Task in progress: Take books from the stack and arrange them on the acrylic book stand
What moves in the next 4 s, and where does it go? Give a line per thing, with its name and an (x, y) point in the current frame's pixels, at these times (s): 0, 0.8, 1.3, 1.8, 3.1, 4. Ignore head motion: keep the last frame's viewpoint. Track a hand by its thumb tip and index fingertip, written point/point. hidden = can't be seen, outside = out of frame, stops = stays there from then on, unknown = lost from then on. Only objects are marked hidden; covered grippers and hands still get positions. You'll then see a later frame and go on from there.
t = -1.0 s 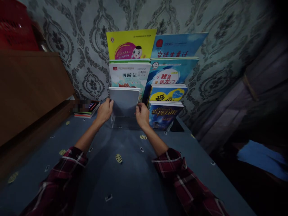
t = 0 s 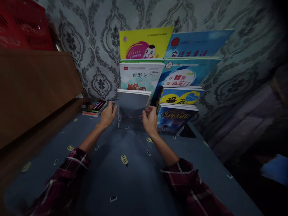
black book with red trim and colorful pictures: (94, 106) (93, 106) (94, 114) (92, 132) (110, 152) (111, 153)
left hand: (116, 107)/(115, 105) (100, 110)/(98, 110) (96, 122)/(96, 118) (91, 144)/(94, 137) (107, 131)/(109, 128) (96, 146)/(95, 140)
right hand: (143, 111)/(146, 107) (128, 136)/(124, 130) (128, 136)/(124, 132) (128, 136)/(124, 135) (124, 147)/(120, 142) (127, 156)/(122, 150)

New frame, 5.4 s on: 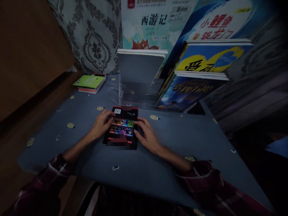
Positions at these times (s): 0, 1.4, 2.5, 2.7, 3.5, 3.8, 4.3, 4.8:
left hand: (113, 118)/(116, 117) (120, 114)/(121, 110) (132, 127)/(138, 127) (133, 130)/(139, 129) (129, 149)/(138, 148) (129, 149)/(138, 149) (111, 111)/(118, 109) (111, 112)/(118, 110)
right hand: (135, 130)/(131, 124) (136, 114)/(132, 109) (139, 112)/(134, 106) (138, 113)/(133, 107) (137, 113)/(133, 107) (137, 113)/(133, 108) (136, 114)/(132, 109) (130, 118)/(125, 115)

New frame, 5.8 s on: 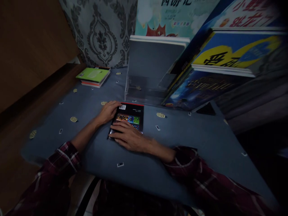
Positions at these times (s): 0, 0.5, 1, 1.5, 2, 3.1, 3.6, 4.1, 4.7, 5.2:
left hand: (116, 108)/(123, 107) (115, 108)/(123, 106) (115, 108)/(123, 106) (115, 108)/(123, 106) (119, 108)/(123, 106) (124, 105)/(124, 107) (124, 105)/(127, 104) (121, 99)/(123, 97) (101, 102)/(108, 102) (129, 109)/(134, 106)
right hand: (115, 139)/(109, 137) (125, 111)/(124, 107) (134, 110)/(136, 106) (139, 110)/(139, 107) (140, 110)/(140, 107) (143, 110)/(140, 106) (143, 110)/(140, 105) (144, 109)/(141, 105) (154, 114)/(149, 111) (149, 111)/(141, 105)

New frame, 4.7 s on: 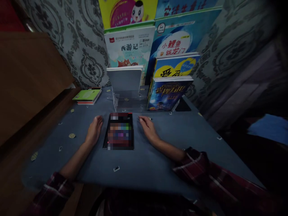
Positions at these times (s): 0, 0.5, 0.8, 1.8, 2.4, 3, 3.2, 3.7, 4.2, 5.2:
left hand: (95, 116)/(101, 115) (119, 118)/(124, 115) (127, 119)/(132, 116) (134, 149)/(136, 134) (132, 158)/(137, 149) (114, 139)/(121, 135) (107, 119)/(112, 116) (107, 118)/(113, 115) (109, 120)/(114, 118) (117, 117)/(119, 115)
right hand: (139, 118)/(137, 117) (137, 117)/(129, 113) (137, 117)/(128, 114) (134, 118)/(129, 116) (130, 119)/(129, 116) (131, 120)/(130, 115) (127, 121)/(125, 116) (108, 139)/(104, 137) (111, 137)/(108, 135) (133, 116)/(129, 114)

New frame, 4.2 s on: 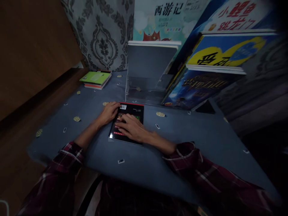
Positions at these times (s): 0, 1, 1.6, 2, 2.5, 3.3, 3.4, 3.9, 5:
black book with red trim and colorful pictures: (128, 122) (128, 122) (128, 122) (128, 122) (128, 122) (111, 122) stops
left hand: (117, 109)/(122, 108) (126, 108)/(128, 106) (137, 109)/(141, 105) (139, 114)/(144, 110) (144, 126)/(144, 115) (131, 125)/(128, 122) (131, 125)/(128, 122) (131, 123)/(128, 123) (102, 127)/(102, 123)
right hand: (118, 128)/(115, 125) (145, 109)/(140, 105) (147, 108)/(139, 105) (147, 109)/(139, 104) (147, 110)/(139, 105) (140, 118)/(133, 111) (140, 118)/(133, 111) (141, 118)/(133, 111) (134, 125)/(127, 118)

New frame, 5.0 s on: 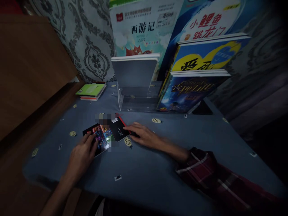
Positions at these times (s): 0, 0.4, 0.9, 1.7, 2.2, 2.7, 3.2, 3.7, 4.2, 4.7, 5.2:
black book with red trim and colorful pictures: (105, 133) (110, 127) (111, 128) (112, 127) (112, 126) (111, 129) (110, 129) (119, 116) (130, 71) (129, 73) (126, 123)
left hand: (97, 140)/(97, 135) (104, 138)/(105, 134) (104, 152)/(104, 141) (103, 149)/(105, 147) (109, 122)/(105, 118) (114, 124)/(107, 121) (104, 121)/(101, 120) (111, 108)/(107, 108) (117, 68)/(115, 68) (115, 66)/(113, 67) (117, 111)/(115, 110)
right hand: (130, 134)/(121, 128) (133, 122)/(124, 119) (131, 125)/(124, 124) (111, 150)/(104, 149) (121, 136)/(117, 133) (125, 130)/(121, 126) (122, 129)/(123, 119) (129, 120)/(132, 123) (147, 75)/(149, 79) (147, 78)/(146, 81) (136, 114)/(136, 114)

